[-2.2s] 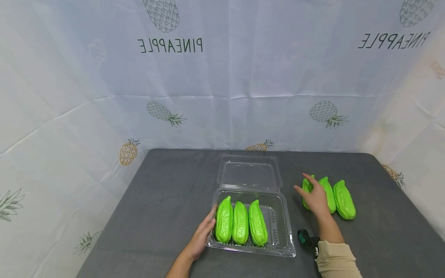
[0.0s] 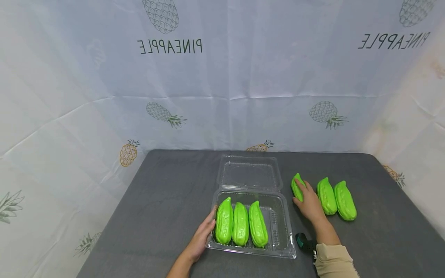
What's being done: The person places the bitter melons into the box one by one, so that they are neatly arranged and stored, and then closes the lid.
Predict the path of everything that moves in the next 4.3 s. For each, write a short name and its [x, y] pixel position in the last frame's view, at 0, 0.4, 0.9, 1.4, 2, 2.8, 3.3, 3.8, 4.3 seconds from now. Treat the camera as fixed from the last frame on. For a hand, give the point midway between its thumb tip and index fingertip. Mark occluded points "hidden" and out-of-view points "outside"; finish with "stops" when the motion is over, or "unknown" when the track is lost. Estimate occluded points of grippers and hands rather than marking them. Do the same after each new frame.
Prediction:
green bitter melon: [298, 190] [302, 189] [304, 193] [301, 203] [291, 210] [276, 214] [272, 219] stops
right hand: [297, 191] [302, 188] [305, 185] [302, 192] [289, 202] [273, 212] [270, 219] [265, 221] [259, 223]

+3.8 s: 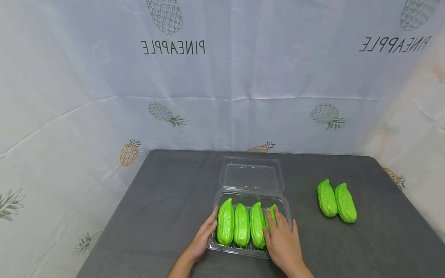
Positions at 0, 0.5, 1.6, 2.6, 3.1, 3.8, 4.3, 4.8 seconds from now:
green bitter melon: [327, 198] [327, 198] [327, 198] [327, 198] [327, 198] [319, 188] [320, 189] [316, 190]
right hand: [265, 222] [259, 224] [277, 212] [312, 185] [315, 185] [319, 190] [320, 194] [315, 194]

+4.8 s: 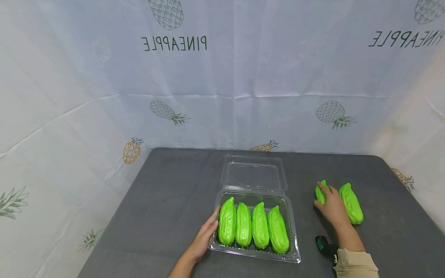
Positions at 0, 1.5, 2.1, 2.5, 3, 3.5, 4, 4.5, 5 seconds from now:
green bitter melon: [322, 195] [321, 199] [301, 199] [276, 206] [244, 216] [237, 219] stops
right hand: [320, 195] [323, 185] [304, 185] [275, 192] [241, 200] [232, 206] [231, 211] stops

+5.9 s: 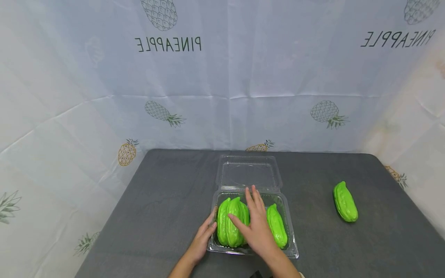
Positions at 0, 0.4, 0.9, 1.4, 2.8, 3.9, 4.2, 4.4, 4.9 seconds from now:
green bitter melon: [346, 202] [346, 202] [346, 202] [346, 202] [344, 201] [344, 201] [345, 201] [342, 200] [332, 198]
right hand: [238, 203] [261, 198] [288, 187] [306, 180] [343, 189] [344, 191] [345, 190] [341, 188] [334, 183]

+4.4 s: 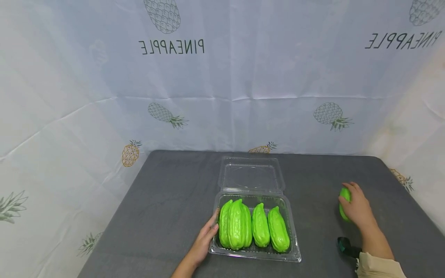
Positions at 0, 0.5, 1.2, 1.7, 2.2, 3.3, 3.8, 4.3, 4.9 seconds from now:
green bitter melon: [346, 203] [335, 201] [319, 206] [299, 214] [286, 217] [260, 220] [255, 223] [260, 222] [266, 224]
right hand: [345, 191] [337, 186] [320, 191] [296, 198] [282, 200] [255, 207] [251, 209] [258, 208] [269, 206]

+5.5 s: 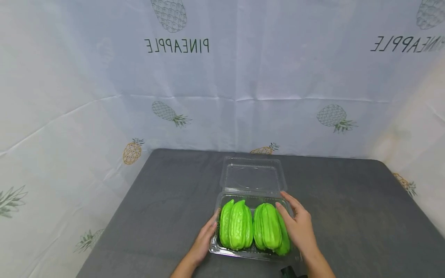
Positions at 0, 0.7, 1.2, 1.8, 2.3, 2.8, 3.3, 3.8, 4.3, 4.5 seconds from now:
clear plastic hinged box lid: [254, 175] [254, 175] [254, 175] [255, 164] [258, 191] [256, 219] stops
left hand: [216, 218] [204, 180] [214, 179] [220, 177] [215, 191] [214, 203] [215, 219] [216, 228] [215, 253] [215, 255]
right hand: [280, 198] [302, 176] [285, 175] [286, 175] [298, 199] [295, 216] [297, 224] [295, 234] stops

